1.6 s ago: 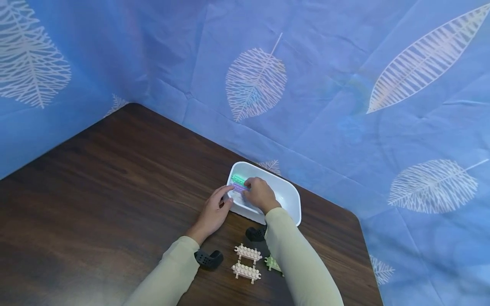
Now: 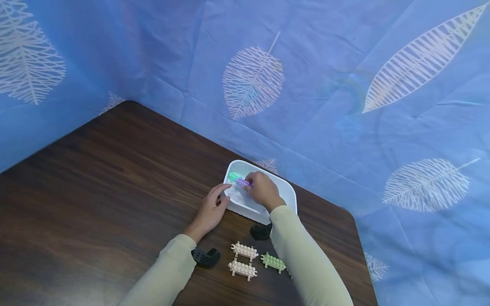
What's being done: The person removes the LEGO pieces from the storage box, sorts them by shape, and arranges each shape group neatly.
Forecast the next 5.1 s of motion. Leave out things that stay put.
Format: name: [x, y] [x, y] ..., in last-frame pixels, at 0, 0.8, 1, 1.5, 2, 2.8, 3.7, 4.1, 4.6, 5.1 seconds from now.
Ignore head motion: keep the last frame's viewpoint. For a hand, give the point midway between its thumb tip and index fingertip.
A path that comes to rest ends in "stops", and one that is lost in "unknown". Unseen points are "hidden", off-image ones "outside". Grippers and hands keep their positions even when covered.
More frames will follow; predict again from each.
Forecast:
long purple LEGO piece: [244, 183] [258, 197] [263, 206] [270, 231] [277, 261] [273, 279] [272, 280] stops
right hand: [250, 185] [264, 199] [266, 208] [275, 234] [283, 264] [278, 283] [277, 281] [277, 269] [280, 248] [274, 229]

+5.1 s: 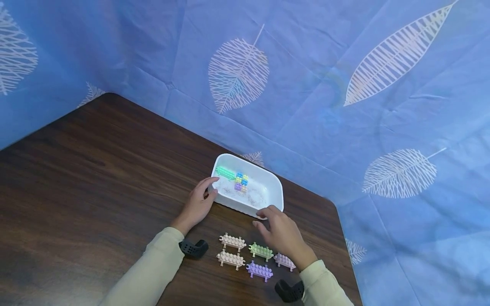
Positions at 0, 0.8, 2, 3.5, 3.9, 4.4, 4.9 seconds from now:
long mint green LEGO piece: [227, 173] [227, 173] [227, 173] [219, 173] [219, 172] [229, 172] [242, 175]
right hand: [261, 220] [254, 195] [237, 179] [227, 174] [227, 173] [236, 173] [248, 177]

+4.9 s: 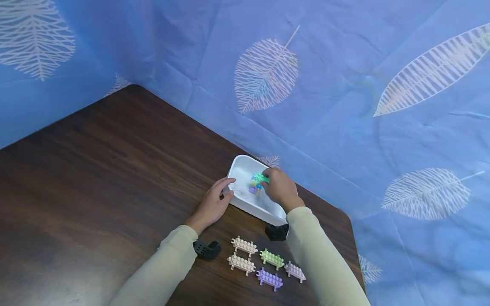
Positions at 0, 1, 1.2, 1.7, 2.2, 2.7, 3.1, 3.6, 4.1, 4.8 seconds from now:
long mint green LEGO piece: [260, 178] [296, 231] [298, 245] [304, 274] [299, 284] [298, 286] stops
right hand: [266, 181] [299, 233] [302, 247] [307, 277] [302, 287] [301, 288] [301, 287] [302, 280] [306, 251] [295, 222]

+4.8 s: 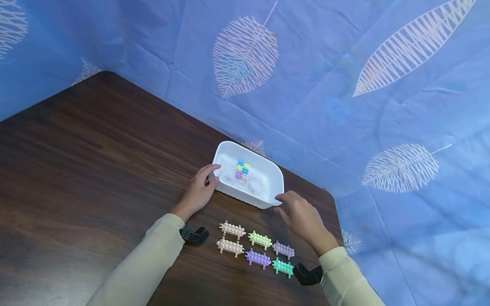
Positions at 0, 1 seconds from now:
right hand: [281, 205] [256, 181]

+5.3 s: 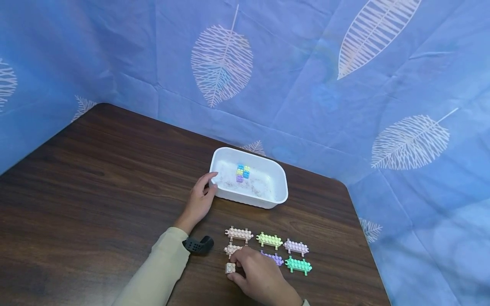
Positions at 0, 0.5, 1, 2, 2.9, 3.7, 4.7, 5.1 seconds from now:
small blue square LEGO brick: [246, 174] [246, 174] [246, 174] [246, 174] [246, 176] [247, 177] [261, 187] [259, 217]
right hand: [236, 272] [244, 251] [256, 213] [255, 179] [251, 176] [252, 178] [265, 189] [264, 219]

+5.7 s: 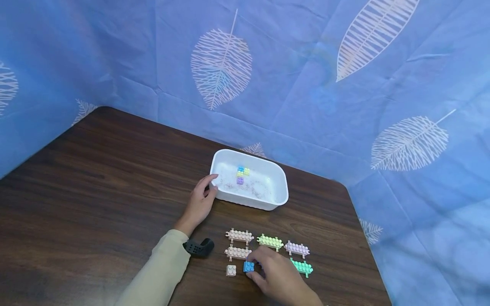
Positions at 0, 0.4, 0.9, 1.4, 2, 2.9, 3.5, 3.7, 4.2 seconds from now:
right hand: [253, 267] [250, 276] [249, 275] [249, 273] [257, 252] [260, 206] [255, 188] [252, 185] [246, 182]

